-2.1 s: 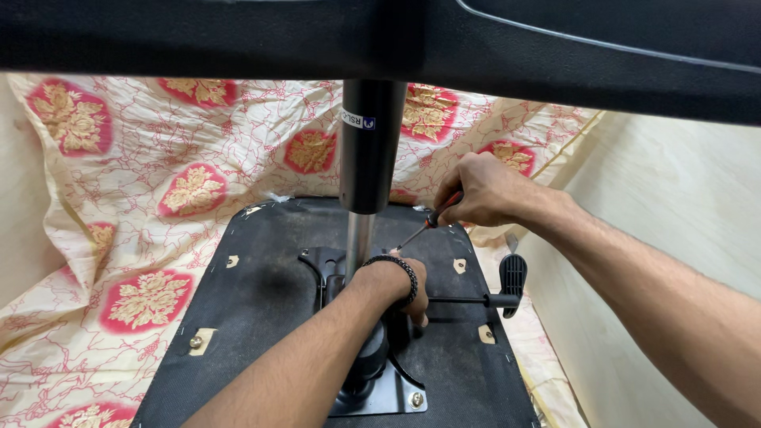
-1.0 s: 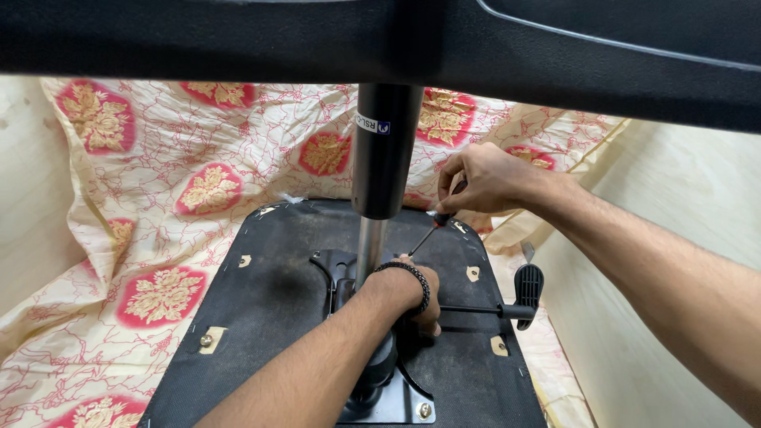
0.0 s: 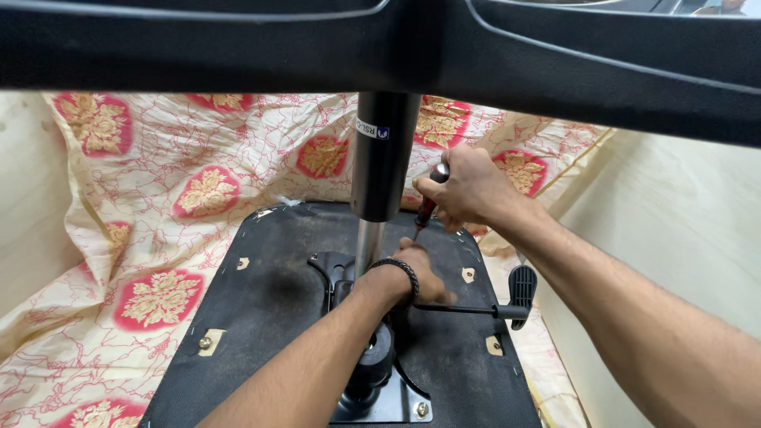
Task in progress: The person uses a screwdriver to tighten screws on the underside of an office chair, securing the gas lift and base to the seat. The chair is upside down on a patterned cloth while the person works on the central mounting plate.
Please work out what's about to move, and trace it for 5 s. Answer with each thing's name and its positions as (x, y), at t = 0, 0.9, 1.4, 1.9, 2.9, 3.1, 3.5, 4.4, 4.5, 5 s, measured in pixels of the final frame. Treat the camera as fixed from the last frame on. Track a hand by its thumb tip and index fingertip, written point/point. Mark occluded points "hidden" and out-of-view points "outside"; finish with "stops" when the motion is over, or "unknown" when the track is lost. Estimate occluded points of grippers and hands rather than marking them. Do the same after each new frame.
red and black screwdriver: (427, 207) (448, 205) (445, 198) (434, 192) (444, 196) (446, 199) (441, 197) (422, 189) (423, 192) (433, 196)
left hand: (447, 300)/(409, 256) (438, 236)/(438, 209) (434, 223)/(439, 207) (430, 213)/(424, 190) (443, 225)/(433, 191) (435, 227)/(433, 212) (438, 224)/(425, 199) (422, 219)/(417, 194) (428, 215)/(421, 193) (428, 220)/(431, 209)
right hand: (418, 182)/(439, 200) (445, 202)/(452, 195) (442, 189)/(442, 168) (437, 180)/(443, 157) (439, 189)/(454, 182) (439, 191)/(457, 190) (433, 193)/(445, 189) (422, 187)/(426, 165) (414, 189)/(426, 174) (421, 188)/(429, 182)

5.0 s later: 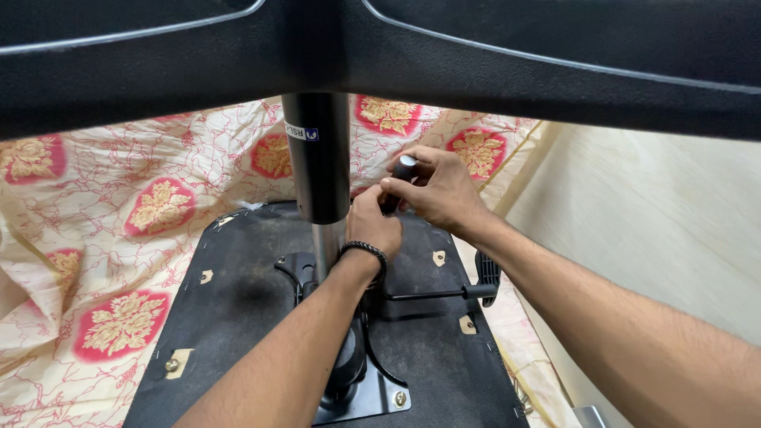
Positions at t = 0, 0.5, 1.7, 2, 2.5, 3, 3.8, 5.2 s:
left hand: (396, 212)/(398, 201) (393, 210)/(393, 192) (399, 211)/(392, 191) (403, 205)/(397, 194) (400, 203)/(394, 193) (402, 205)/(388, 197) (388, 212)/(388, 200) (411, 208)/(398, 201)
right hand: (381, 183)/(390, 175) (397, 182)/(400, 161) (388, 189)/(406, 170) (391, 185)/(398, 169) (390, 183)/(395, 164) (390, 183)/(396, 165) (394, 188)/(387, 158) (385, 179)/(402, 166)

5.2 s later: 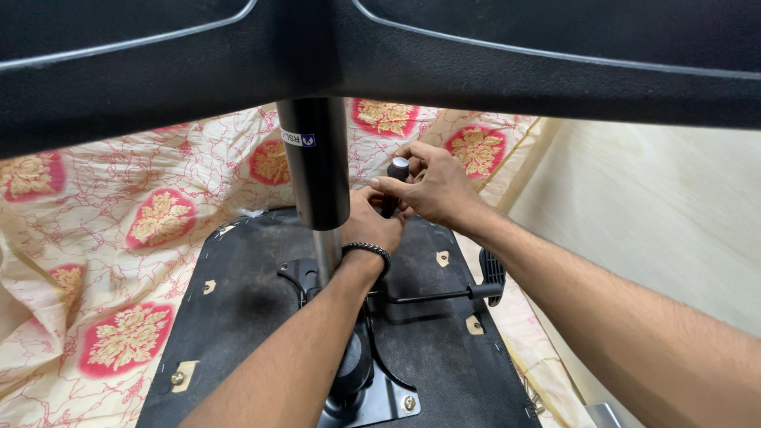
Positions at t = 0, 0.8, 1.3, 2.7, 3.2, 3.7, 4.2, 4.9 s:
red and black screwdriver: (394, 190) (392, 187) (396, 192) (397, 193) (398, 199) (396, 198) (447, 219) (612, 380)
left hand: (407, 210)/(395, 203) (397, 210)/(392, 202) (399, 216)/(396, 204) (397, 210)/(397, 198) (413, 218)/(399, 201) (404, 220)/(401, 212) (401, 247)/(391, 216) (441, 356)/(448, 350)
right hand: (379, 182)/(397, 168) (397, 185)/(390, 149) (384, 189)/(390, 176) (391, 188)/(422, 185) (381, 197)/(398, 181) (382, 195)/(388, 183) (458, 192)/(458, 188) (515, 324)/(540, 337)

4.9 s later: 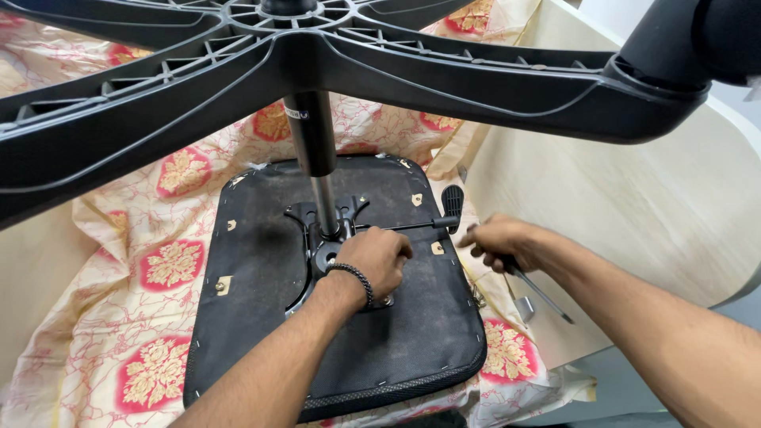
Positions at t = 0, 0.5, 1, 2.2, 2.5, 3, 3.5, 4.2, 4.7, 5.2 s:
red and black screwdriver: (518, 273) (509, 304) (483, 303) (386, 268) (354, 267) (396, 233) (398, 217) (306, 164) (297, 168) (299, 172)
small metal screw: hidden hidden hidden (306, 239) (272, 240) (267, 225) (278, 217) (289, 210) (295, 211) (301, 216)
left hand: (401, 259)/(407, 257) (390, 266)/(397, 263) (356, 291)/(366, 276) (317, 259)/(313, 242) (284, 255)/(281, 232) (267, 228)/(267, 218) (280, 217)/(274, 211) (288, 211)/(283, 208) (295, 211)/(287, 211) (293, 210)/(289, 211)
right hand: (458, 243)/(474, 250) (489, 301)/(497, 299) (478, 316)/(496, 304) (307, 239)/(325, 241) (275, 240)/(295, 241) (323, 234)/(338, 235) (357, 196)/(361, 201) (294, 158)/(294, 154) (291, 157)/(288, 139) (294, 159)/(291, 142)

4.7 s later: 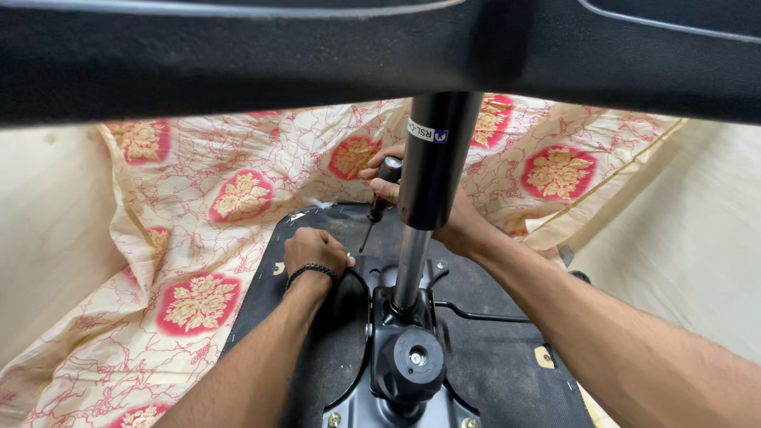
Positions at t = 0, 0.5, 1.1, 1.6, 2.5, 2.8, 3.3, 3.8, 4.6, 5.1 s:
red and black screwdriver: (379, 202) (379, 208) (358, 192) (359, 196) (359, 192) (362, 187) (367, 188) (360, 187) (355, 194) (356, 193)
right hand: (376, 185)/(375, 161) (377, 189)/(376, 166) (358, 172)/(360, 151) (353, 175)/(353, 157) (352, 173)/(347, 152) (358, 166)/(355, 145) (362, 166)/(360, 145) (356, 168)/(352, 150) (343, 172)/(341, 155) (345, 170)/(342, 154)

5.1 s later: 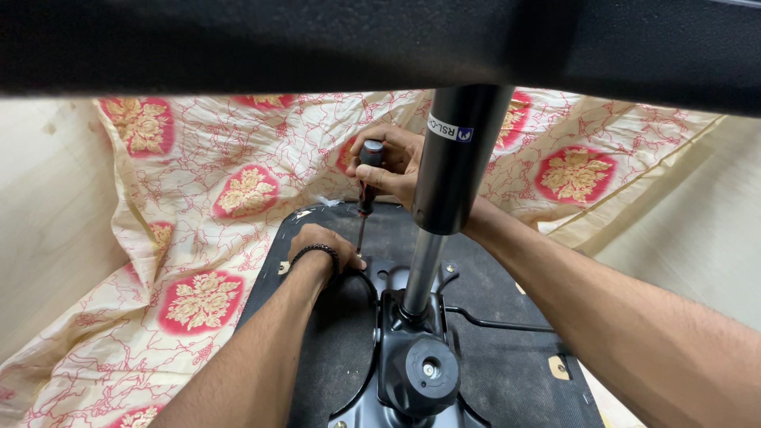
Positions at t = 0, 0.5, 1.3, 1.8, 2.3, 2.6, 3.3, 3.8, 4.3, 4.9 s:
left hand: (362, 265)/(347, 255) (364, 266)/(342, 255) (363, 267)/(347, 257) (363, 269)/(348, 259) (362, 267)/(353, 253) (372, 247)/(361, 248) (353, 264)/(348, 250) (357, 263)/(348, 253) (357, 258)/(349, 249) (361, 261)/(355, 250)
right hand: (356, 172)/(352, 154) (361, 171)/(355, 152) (359, 171)/(353, 154) (364, 171)/(350, 154) (350, 183)/(352, 158) (344, 181)/(366, 162) (351, 162)/(359, 164) (349, 163)/(356, 165) (352, 188)/(353, 160) (362, 179)/(364, 146)

